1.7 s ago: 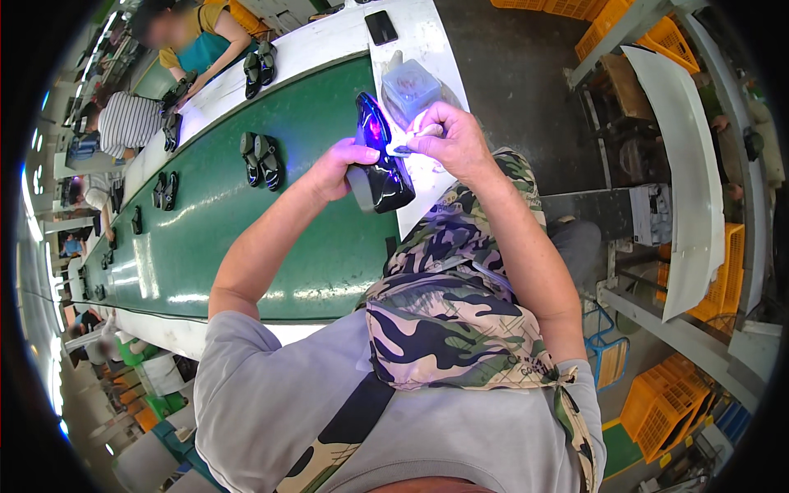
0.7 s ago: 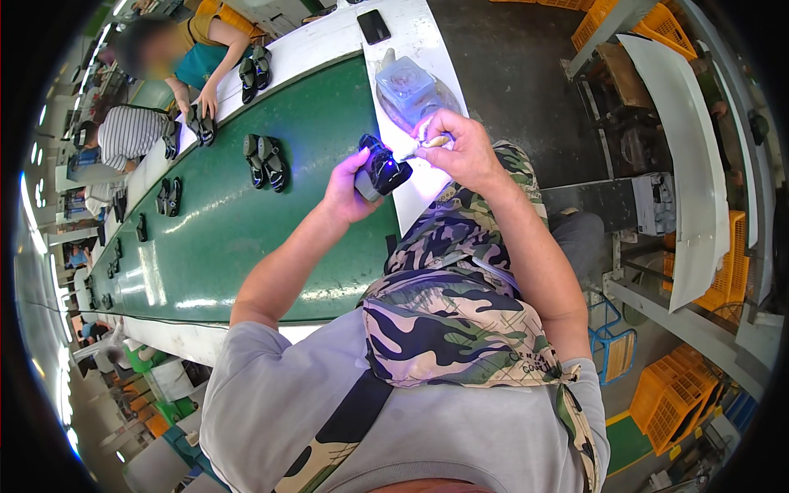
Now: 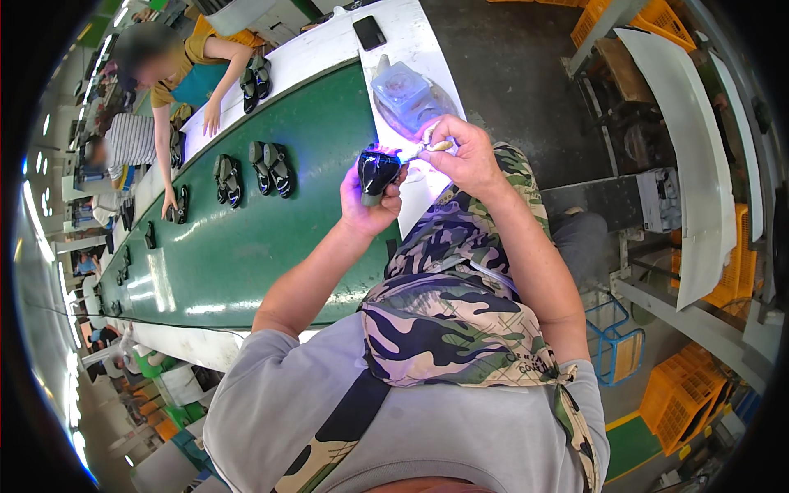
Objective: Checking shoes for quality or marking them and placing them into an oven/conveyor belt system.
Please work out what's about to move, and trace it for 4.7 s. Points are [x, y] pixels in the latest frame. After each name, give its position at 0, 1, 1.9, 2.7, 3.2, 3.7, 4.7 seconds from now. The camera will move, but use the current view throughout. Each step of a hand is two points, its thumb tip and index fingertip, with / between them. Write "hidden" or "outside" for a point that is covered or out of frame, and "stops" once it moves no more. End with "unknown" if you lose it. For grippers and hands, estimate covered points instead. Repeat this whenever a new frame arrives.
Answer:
black glossy wedge sandal: [376, 174] [694, 66] hidden hidden hidden hidden hidden
small wooden-handled applicator brush: [428, 149] [566, 170] [572, 173] [581, 172] [550, 135] [456, 116] [450, 121]
black glossy wedge sandal: [281, 170] [281, 170] [281, 170] [281, 170] [281, 170] [285, 166] [331, 175]
black glossy wedge sandal: [261, 168] [261, 168] [261, 168] [261, 168] [268, 148] [271, 179] [297, 170]
left hand: [359, 157]/[393, 153] [703, 71]/[693, 50] [680, 189]/[701, 171] [306, 163]/[283, 153] [304, 163]/[290, 147] [287, 198]/[291, 193] [337, 195]/[333, 168]
right hand: [426, 156]/[437, 148] [564, 168]/[568, 173] [578, 172]/[580, 174] [588, 166]/[589, 167] [555, 130]/[559, 129] [455, 118]/[462, 116] [449, 127]/[455, 122]

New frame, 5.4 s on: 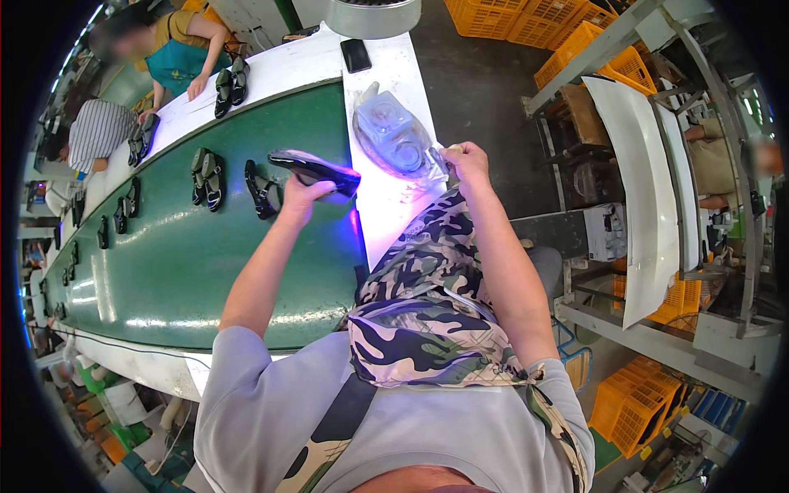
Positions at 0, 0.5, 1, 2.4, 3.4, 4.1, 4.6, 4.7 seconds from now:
small wooden-handled applicator brush: [445, 157] [441, 132] [446, 142] [459, 129] [401, 127] [385, 150] [393, 156] [396, 159]
black glossy wedge sandal: [316, 175] [391, 190] [415, 196] [407, 187] [372, 186] [350, 175] [354, 180] [356, 182]
left hand: [332, 186]/[327, 167] [386, 175]/[385, 148] [396, 174]/[408, 155] [383, 218]/[392, 185] [369, 186]/[379, 182] [339, 155]/[356, 158] [336, 159]/[355, 162] [334, 162]/[354, 166]
right hand: [441, 151]/[451, 153] [435, 134]/[447, 131] [439, 142]/[451, 141] [454, 132]/[467, 128] [401, 132]/[414, 127] [382, 154]/[396, 147] [393, 162]/[405, 154] [397, 165]/[409, 157]

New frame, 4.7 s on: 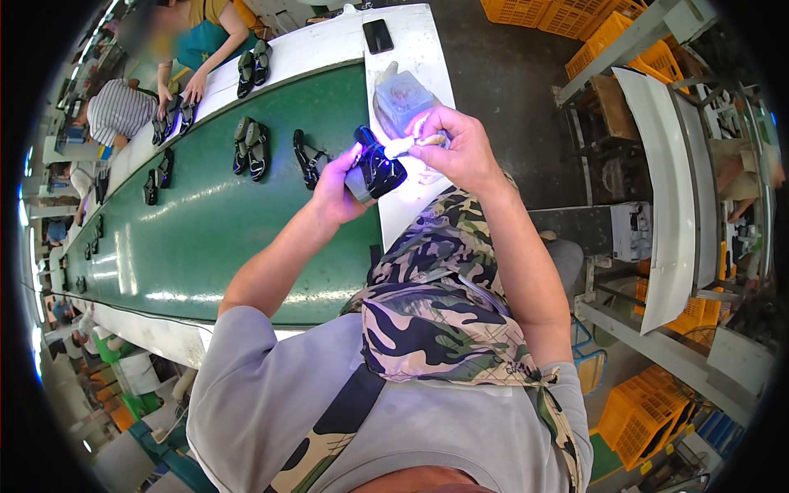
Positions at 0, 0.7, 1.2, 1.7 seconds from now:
small wooden-handled applicator brush: [414, 144] [446, 140] [540, 157] [555, 194]
black glossy wedge sandal: [375, 166] [386, 160] [464, 119] [750, 156]
left hand: [356, 145]/[376, 149] [373, 148]/[411, 149] [460, 99]/[495, 121] [758, 163]/[755, 139]
right hand: [416, 151]/[428, 143] [448, 150]/[465, 146] [540, 159]/[547, 165] [553, 193]/[556, 199]

